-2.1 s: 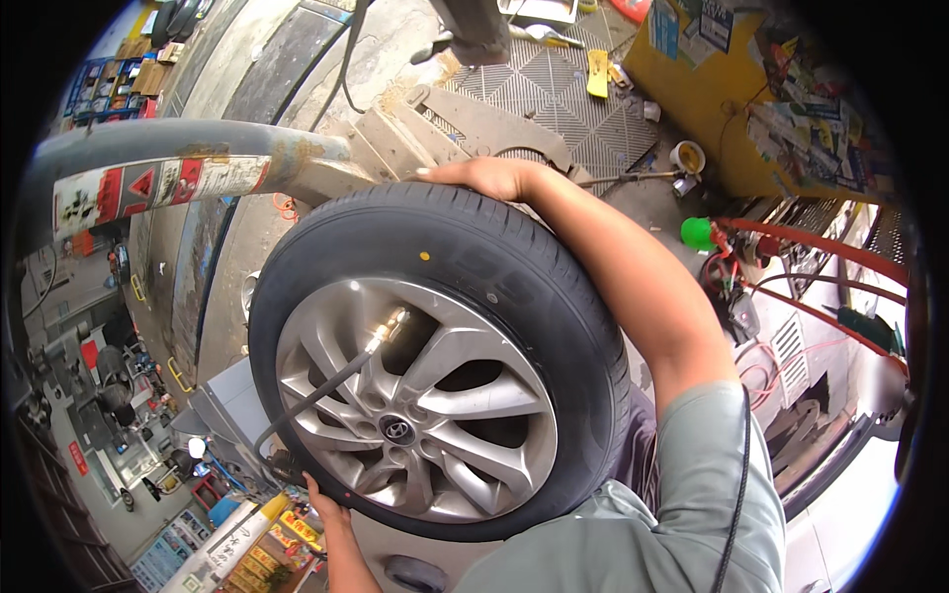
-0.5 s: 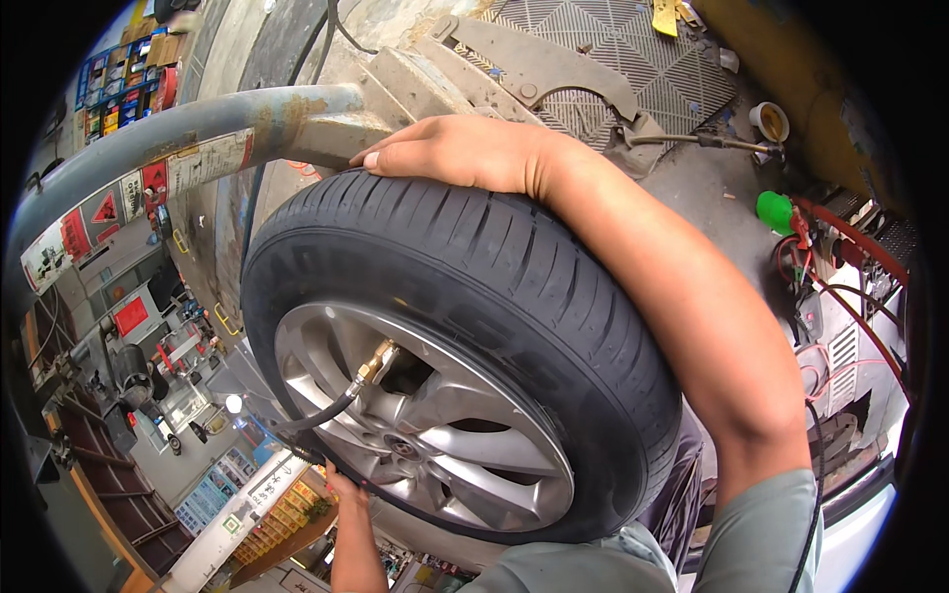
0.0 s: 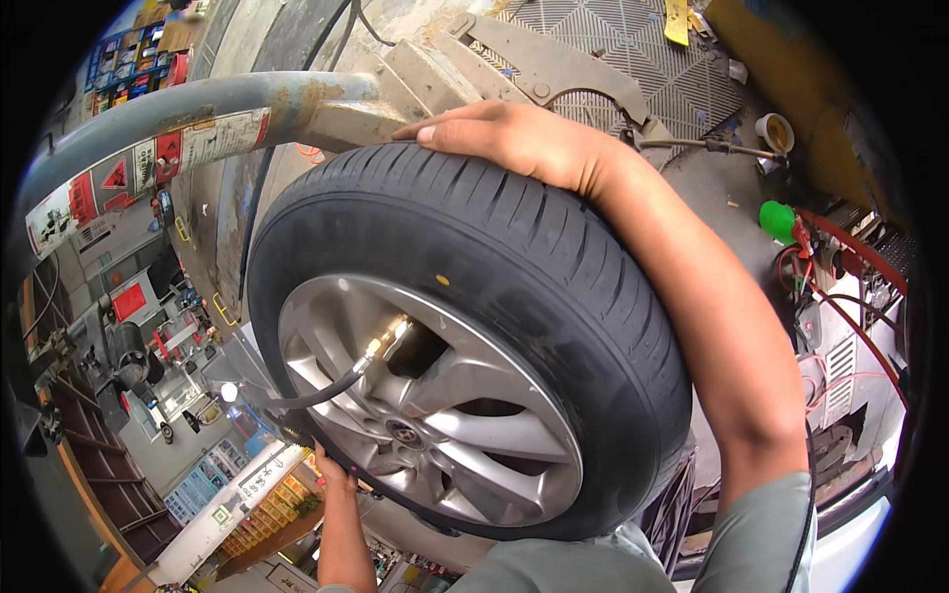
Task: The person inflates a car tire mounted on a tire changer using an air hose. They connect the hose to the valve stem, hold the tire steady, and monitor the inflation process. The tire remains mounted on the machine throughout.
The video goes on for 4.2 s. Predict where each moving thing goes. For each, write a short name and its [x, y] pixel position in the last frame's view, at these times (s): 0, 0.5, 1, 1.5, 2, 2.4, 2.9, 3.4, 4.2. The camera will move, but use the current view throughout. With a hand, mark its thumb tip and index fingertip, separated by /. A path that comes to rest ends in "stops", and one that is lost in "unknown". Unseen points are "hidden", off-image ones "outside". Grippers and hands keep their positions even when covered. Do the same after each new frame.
black car tire on silver alloy wheel: [442, 374] [443, 372] [445, 375] [445, 378] [440, 381] [441, 379] [447, 383] [457, 373] [437, 398]
tire inflator gauge with air hose: [297, 428] [299, 427] [314, 448] [314, 447] [325, 454] [337, 429] [339, 428] [338, 420] [284, 330]
left hand: [316, 437]/[331, 426] [320, 437]/[335, 426] [335, 456]/[350, 444] [333, 453]/[351, 441] [339, 452]/[356, 447] [347, 433]/[360, 435] [350, 433]/[368, 436] [348, 426]/[355, 428] [297, 346]/[290, 348]
right hand: [423, 140]/[407, 147] [414, 134]/[403, 144] [378, 142]/[370, 156] [380, 141]/[376, 151] [552, 144]/[547, 165] [724, 299]/[711, 282] [719, 292]/[716, 273] [740, 326]/[735, 323] [328, 162]/[374, 144]

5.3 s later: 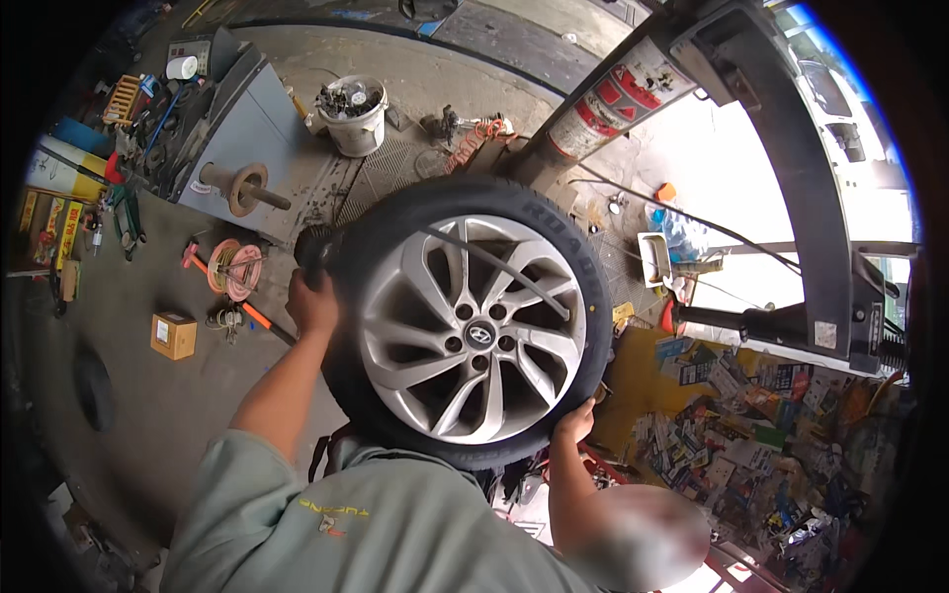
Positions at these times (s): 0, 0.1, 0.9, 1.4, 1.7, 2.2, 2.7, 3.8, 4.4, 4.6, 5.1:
tire inflator gauge with air hose: [314, 249] [313, 248] [313, 229] [300, 227] [299, 236] [306, 244] [327, 213] stops
left hand: [324, 272]/[311, 272] [323, 271]/[309, 270] [322, 253]/[315, 257] [311, 255]/[307, 257] [317, 262]/[307, 256] [308, 287]/[299, 278] [319, 258]/[302, 260] [317, 246]/[308, 249] [322, 240]/[312, 245] [321, 242]/[311, 248] [324, 242]/[315, 255]
right hand: [594, 399]/[583, 403] [595, 398]/[583, 402] [604, 371]/[583, 367] [601, 310]/[586, 311] [611, 312]/[602, 319] [601, 311]/[595, 319] [604, 303]/[599, 307] [604, 304]/[597, 306] [607, 307]/[598, 310] stops

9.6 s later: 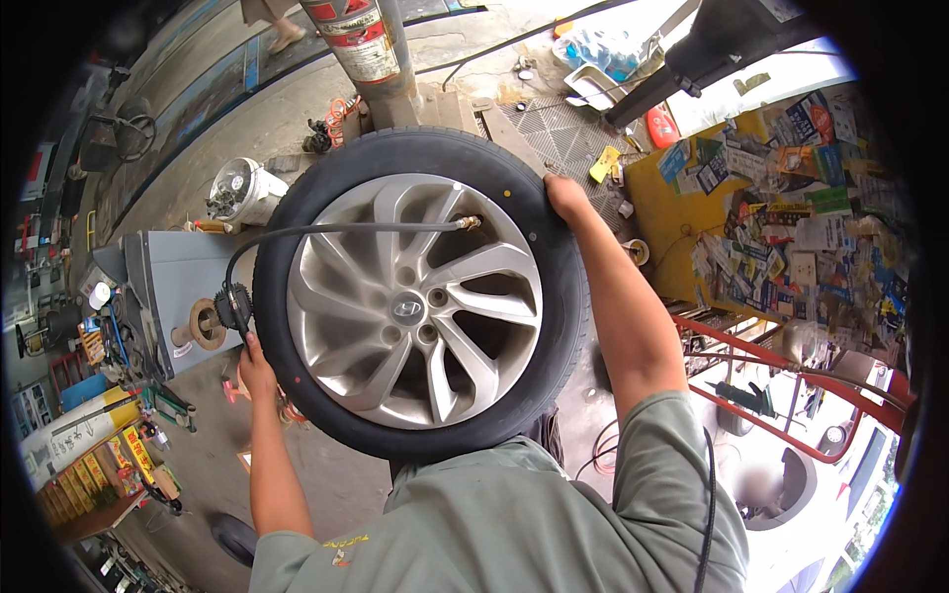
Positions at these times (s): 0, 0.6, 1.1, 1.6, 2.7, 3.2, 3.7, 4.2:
tire inflator gauge with air hose: [234, 308] [233, 308] [232, 307] [233, 308] [230, 314] [247, 322] [265, 355] [278, 382]
left hand: [249, 334]/[256, 339] [248, 334]/[256, 340] [248, 334]/[257, 341] [250, 334]/[257, 343] [254, 341]/[255, 358] [268, 356]/[269, 367] [282, 391]/[290, 393] [303, 415]/[311, 404]
right hand: [547, 182]/[546, 188] [545, 182]/[544, 186] [545, 180]/[545, 187] [546, 182]/[545, 187] [577, 236]/[573, 233] [576, 334]/[579, 327] [580, 331]/[579, 322] [541, 428]/[542, 426]

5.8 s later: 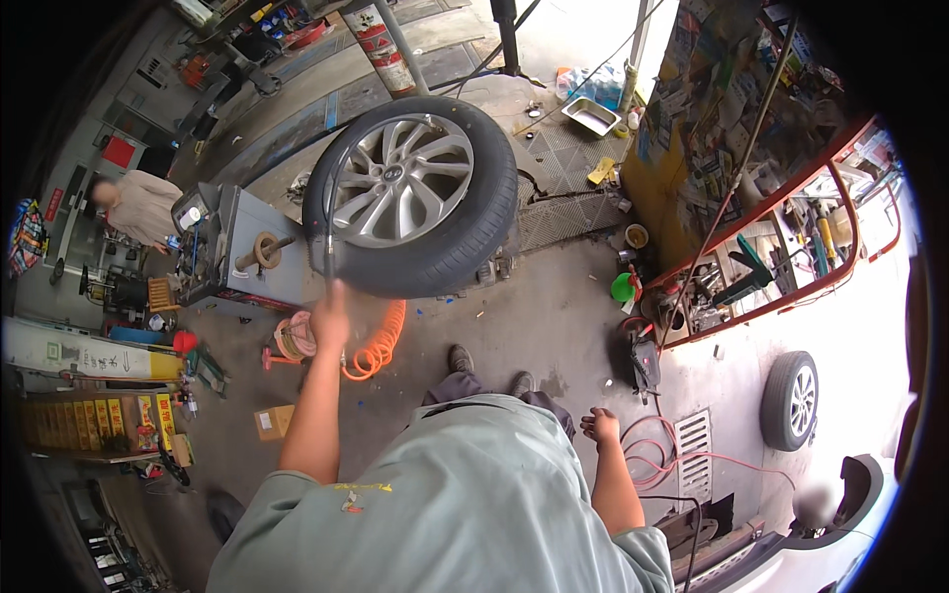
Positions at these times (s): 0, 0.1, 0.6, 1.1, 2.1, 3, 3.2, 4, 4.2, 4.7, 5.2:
tire inflator gauge with air hose: [326, 255] [328, 259] [334, 267] [347, 271] [340, 285] [333, 272] stops
left hand: [338, 282]/[339, 299] [342, 283]/[342, 302] [345, 292]/[344, 316] [358, 297]/[358, 312] [343, 307]/[347, 320] [333, 297]/[343, 305] [331, 296]/[340, 306] [327, 293]/[333, 307] stops
right hand: [594, 409]/[590, 409] [596, 406]/[592, 406] [586, 428]/[582, 428] [601, 404]/[598, 404] [559, 392]/[558, 393] [534, 434]/[533, 434] [532, 435]/[532, 435] [525, 436]/[526, 437] [524, 438]/[523, 438] [519, 434]/[518, 435] [516, 436]/[515, 436]

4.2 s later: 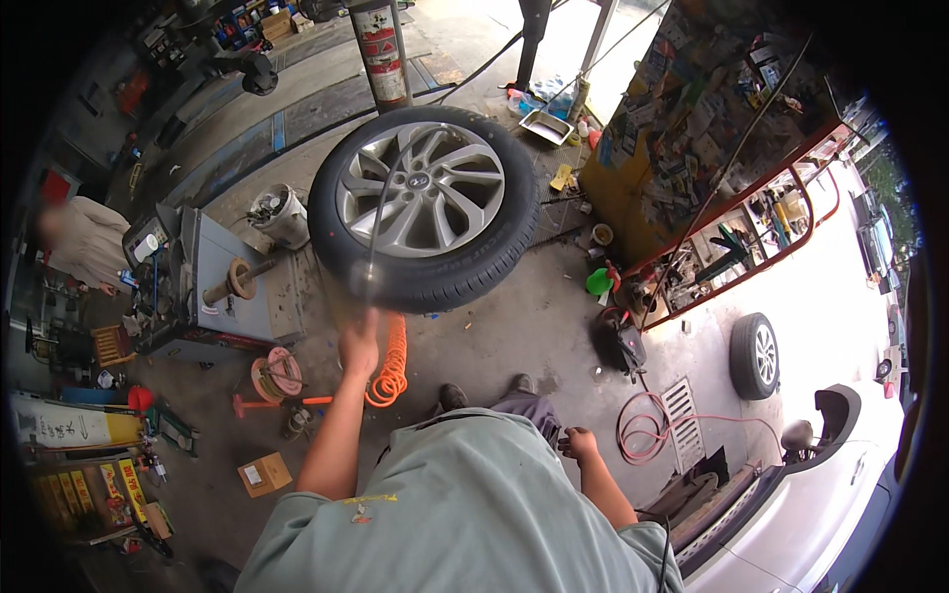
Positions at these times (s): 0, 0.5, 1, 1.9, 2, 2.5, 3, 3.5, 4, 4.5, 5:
left hand: [374, 309]/[368, 328] [370, 308]/[366, 326] [369, 310]/[364, 323] [364, 305]/[365, 329] [366, 301]/[367, 329] [369, 292]/[366, 323] stops
right hand: [566, 428]/[563, 429] [561, 425]/[558, 427] [559, 428]/[555, 429] [554, 430]/[551, 432] [555, 434]/[551, 435] [562, 452]/[557, 453] [586, 463]/[580, 464] stops

